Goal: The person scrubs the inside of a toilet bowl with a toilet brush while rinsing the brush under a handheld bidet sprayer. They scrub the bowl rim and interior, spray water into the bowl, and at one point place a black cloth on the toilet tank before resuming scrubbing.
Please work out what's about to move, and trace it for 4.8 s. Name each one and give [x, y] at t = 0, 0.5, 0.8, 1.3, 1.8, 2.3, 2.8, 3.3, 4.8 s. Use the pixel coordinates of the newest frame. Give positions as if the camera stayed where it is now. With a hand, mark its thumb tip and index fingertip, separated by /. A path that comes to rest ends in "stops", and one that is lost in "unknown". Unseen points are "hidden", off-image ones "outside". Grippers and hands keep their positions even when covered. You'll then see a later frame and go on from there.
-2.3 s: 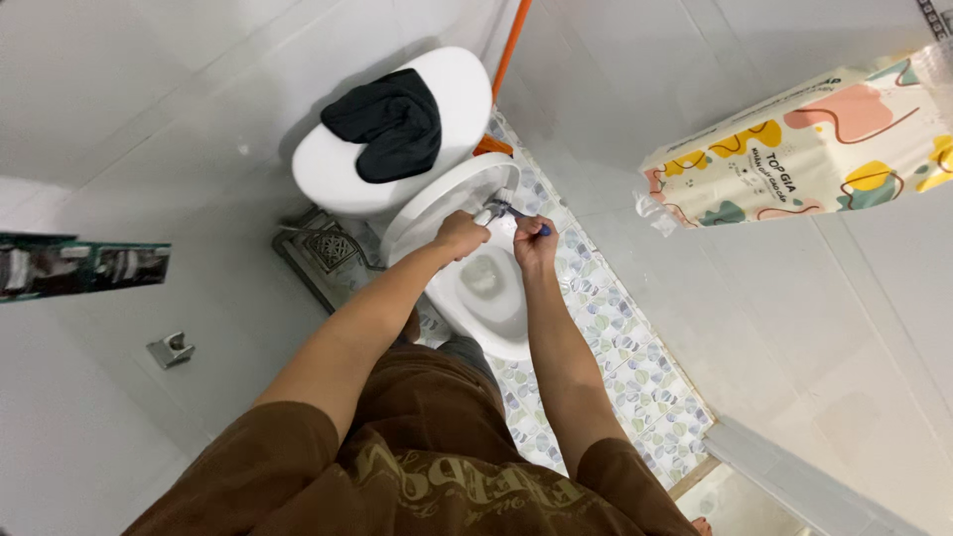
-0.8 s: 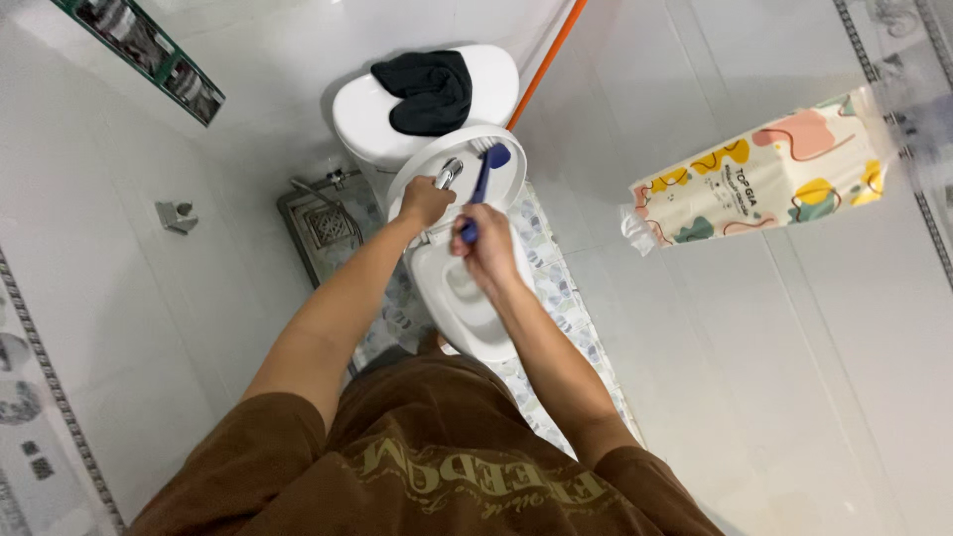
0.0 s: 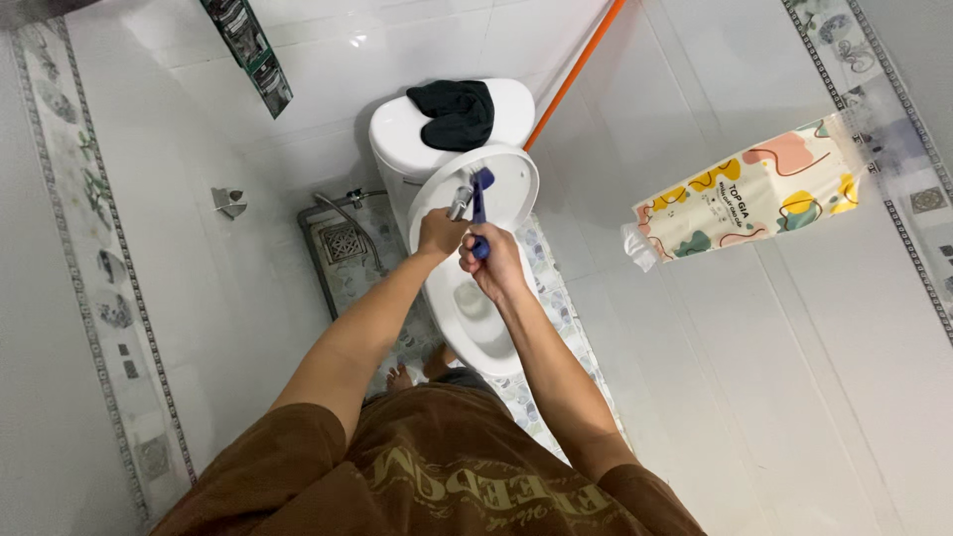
blue toilet brush: [479, 210] [502, 202] [500, 193] [486, 186] [444, 217] [444, 215] [440, 217] stops
chrome bidet sprayer: [459, 204] [450, 213] [433, 223] [408, 236] stops
left hand: [470, 227]/[460, 231] [454, 232]/[447, 237] [442, 240]/[435, 246] [417, 251]/[409, 259] [423, 248]/[416, 251] [422, 245]/[413, 249] [418, 252]/[410, 255] [413, 245]/[406, 246] [416, 240]/[410, 250]
right hand: [487, 220]/[487, 228] [511, 210]/[502, 215] [493, 213]/[492, 218] [512, 190]/[482, 199] [468, 202]/[454, 218] [459, 202]/[448, 217] [449, 213]/[450, 223] [427, 218]/[437, 224] [446, 211]/[441, 224]

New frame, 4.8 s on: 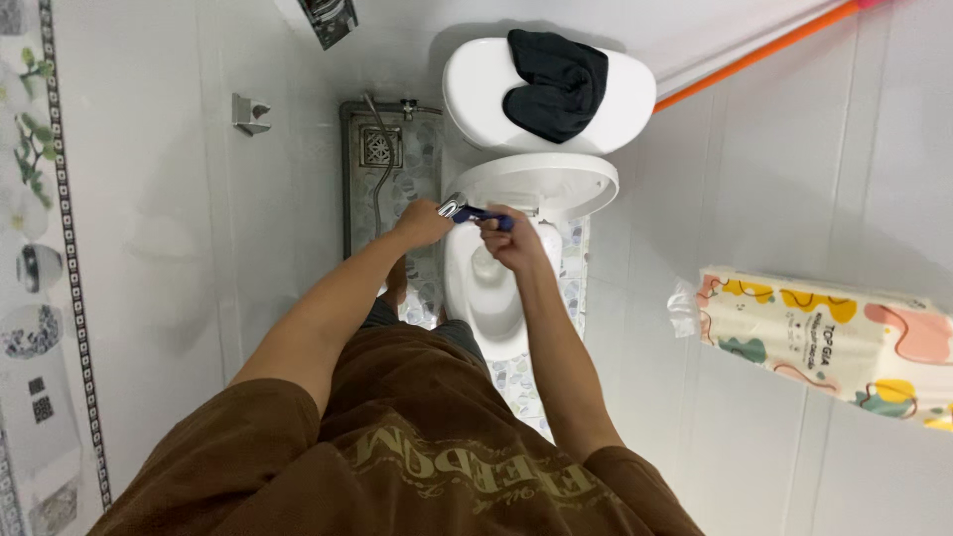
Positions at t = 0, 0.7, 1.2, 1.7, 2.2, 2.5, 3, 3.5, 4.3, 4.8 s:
blue toilet brush: [479, 214] [495, 216] [528, 239] [567, 241] [565, 253] [557, 252] [548, 246] [551, 248] [538, 250] [559, 252]
chrome bidet sprayer: [450, 207] [466, 198] [465, 196] [465, 208] [471, 214] [505, 202] [519, 200] [531, 208] [543, 205] [559, 208]
left hand: [451, 222]/[441, 227] [463, 215]/[454, 213] [461, 214]/[452, 209] [462, 232]/[454, 233] [471, 235]/[461, 232] [496, 221]/[487, 218] [509, 218]/[500, 217] [524, 223]/[516, 220] [535, 224]/[525, 220] [551, 224]/[542, 220]
right hand: [496, 208]/[485, 220] [518, 211]/[496, 219] [560, 262]/[528, 252] [591, 261]/[556, 251] [589, 276]/[560, 262] [565, 255]/[562, 271] [560, 260]/[548, 260] [561, 258]/[555, 263] [553, 241]/[553, 258] [550, 250]/[544, 246]

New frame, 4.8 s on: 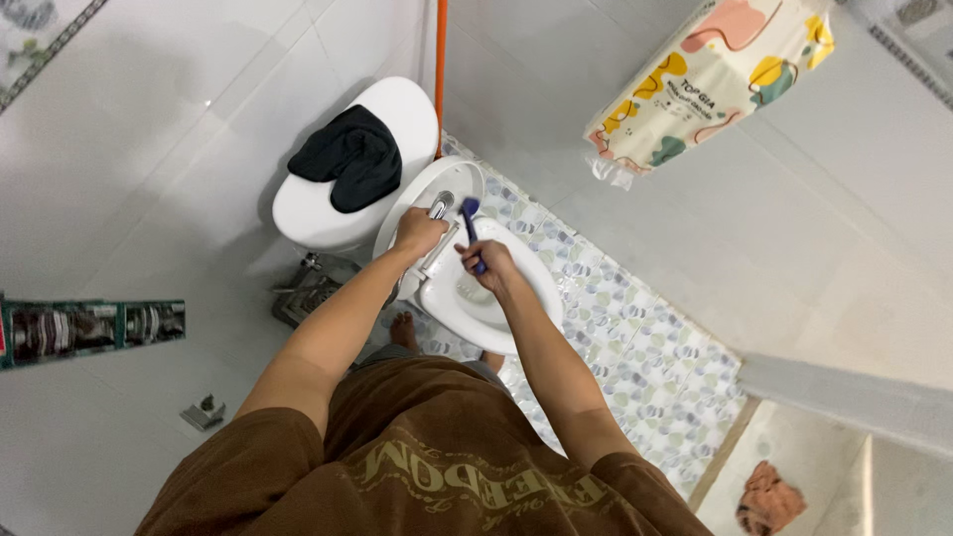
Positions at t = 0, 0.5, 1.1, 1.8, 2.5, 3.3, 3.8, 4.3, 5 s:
blue toilet brush: [472, 234] [472, 229] [468, 225] [475, 211] [446, 237] [439, 242] [466, 213] [474, 219] [482, 223]
chrome bidet sprayer: [438, 210] [437, 209] [445, 210] [435, 205] [403, 255] [393, 257] [423, 218] [446, 203] [453, 217]
left hand: [445, 225]/[438, 229] [438, 228]/[431, 233] [445, 226]/[441, 229] [440, 224]/[436, 227] [417, 270]/[411, 278] [406, 273]/[400, 275] [430, 234]/[426, 238] [450, 221]/[447, 224] [450, 234]/[445, 237]
right hand: [465, 239]/[459, 241] [472, 240]/[472, 237] [470, 230]/[472, 222] [464, 229]/[470, 233] [445, 240]/[454, 241] [448, 222]/[456, 226] [472, 215]/[482, 215] [478, 228]/[486, 232] [480, 226]/[487, 234]

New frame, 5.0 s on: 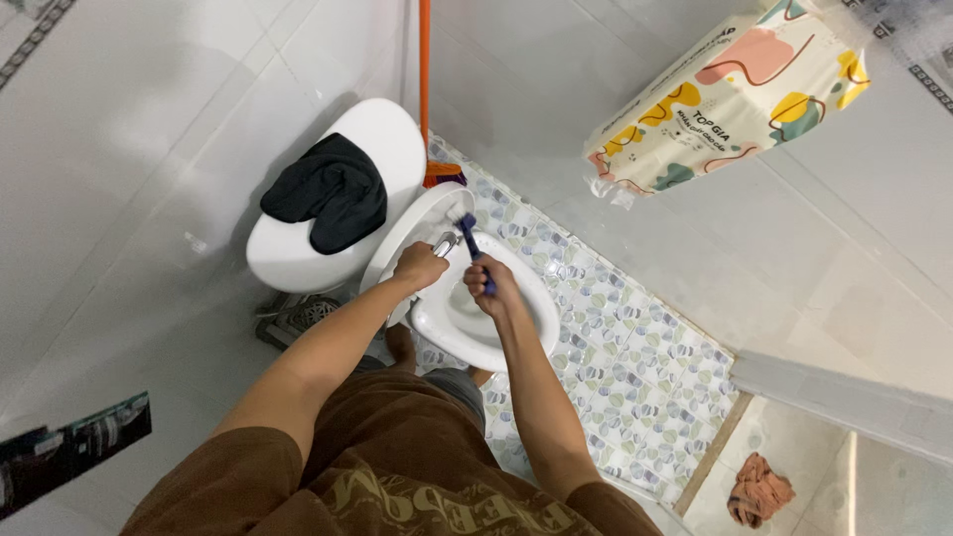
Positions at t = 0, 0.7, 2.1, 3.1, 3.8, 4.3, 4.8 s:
blue toilet brush: [475, 252] [461, 269] [431, 315] [254, 298] [305, 269] [184, 471] outside
chrome bidet sprayer: [444, 246] [436, 259] [398, 299] [227, 309] [268, 272] [171, 499] outside
black cloth: [329, 191] [329, 191] [329, 191] [312, 188] [304, 212] [185, 423] outside
left hand: [441, 265]/[435, 266] [438, 275]/[432, 279] [422, 316]/[409, 312] [266, 286]/[272, 289] [321, 260]/[311, 260] [196, 449]/[205, 460] outside
right hand: [473, 255]/[480, 263] [446, 276]/[445, 280] [434, 310]/[436, 317] [342, 214]/[286, 159] [287, 215]/[294, 227] [180, 447]/[170, 420] outside

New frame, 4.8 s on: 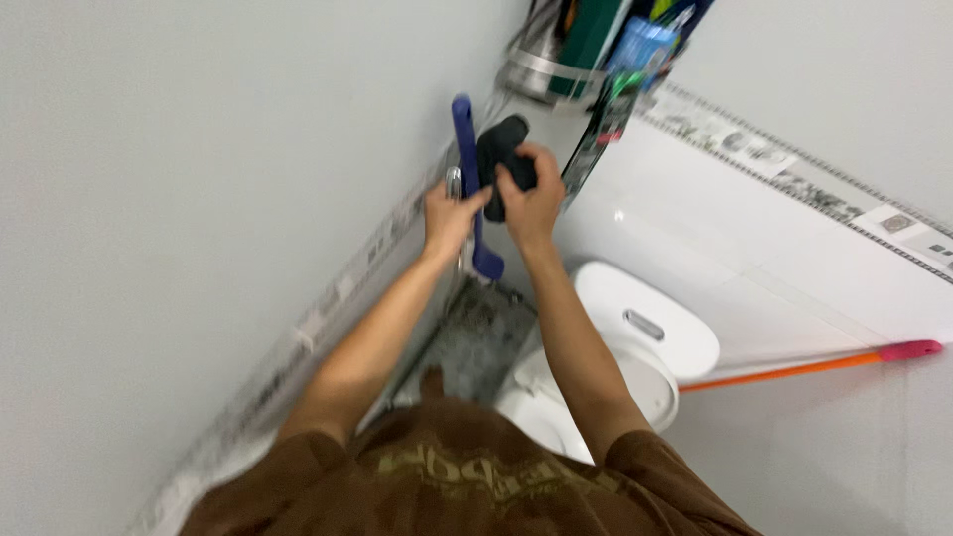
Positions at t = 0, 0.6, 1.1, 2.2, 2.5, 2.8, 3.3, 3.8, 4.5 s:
blue toilet brush: [472, 186] [504, 149] [498, 198] [596, 468] [604, 505] [647, 484] [653, 378] [682, 386] [702, 400]
chrome bidet sprayer: [453, 183] [482, 142] [483, 178] [598, 440] [614, 454] [644, 436] [647, 359] [645, 336] [661, 341]
black cloth: [505, 161] [540, 11] [540, 42] hidden hidden hidden hidden hidden hidden
left hand: [487, 190]/[475, 197] [522, 144]/[506, 149] [514, 197]/[508, 197] [585, 459]/[576, 453] [601, 472]/[592, 463] [631, 453]/[618, 443] [635, 367]/[628, 365] [631, 350]/[627, 347] [644, 355]/[638, 350]
right hand: [503, 169]/[522, 153] [523, 45]/[541, 17] [532, 52]/[548, 32] [639, 488]/[618, 466] [607, 509]/[599, 501] [592, 492]/[618, 498] [622, 437]/[643, 426] [649, 439]/[662, 432] [661, 440]/[675, 435]

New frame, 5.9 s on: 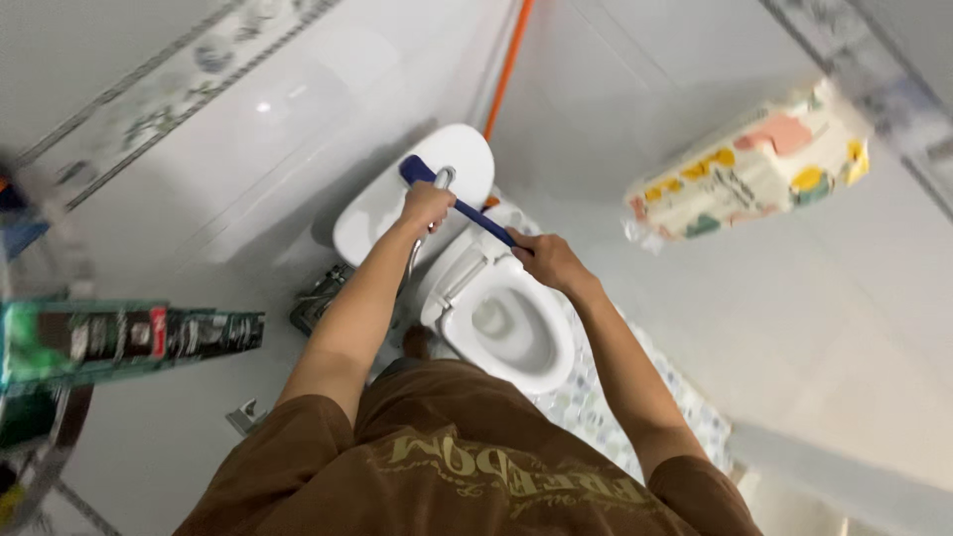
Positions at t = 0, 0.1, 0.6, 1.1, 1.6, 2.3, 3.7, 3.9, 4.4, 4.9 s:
blue toilet brush: [465, 210] [472, 184] [416, 218] [397, 210] [401, 202] [419, 222] [441, 206] [469, 152] [492, 150] [498, 212]
chrome bidet sprayer: [442, 182] [433, 179] [387, 187] [335, 218] [340, 231] [361, 259] [403, 182] [375, 185] [372, 193] [443, 183]
left hand: [452, 199]/[446, 206] [442, 199]/[438, 204] [404, 205]/[399, 213] [357, 226]/[355, 235] [362, 238]/[360, 250] [378, 271]/[371, 280] [413, 203]/[407, 209] [389, 205]/[381, 211] [387, 213]/[379, 219] [453, 203]/[445, 207]
right hand: [515, 247]/[507, 225] [520, 238]/[518, 220] [481, 241]/[469, 224] [448, 241]/[436, 222] [451, 237]/[438, 215] [484, 237]/[465, 221] [504, 236]/[491, 221] [496, 204]/[488, 184] [512, 204]/[507, 186] [554, 247]/[546, 229]

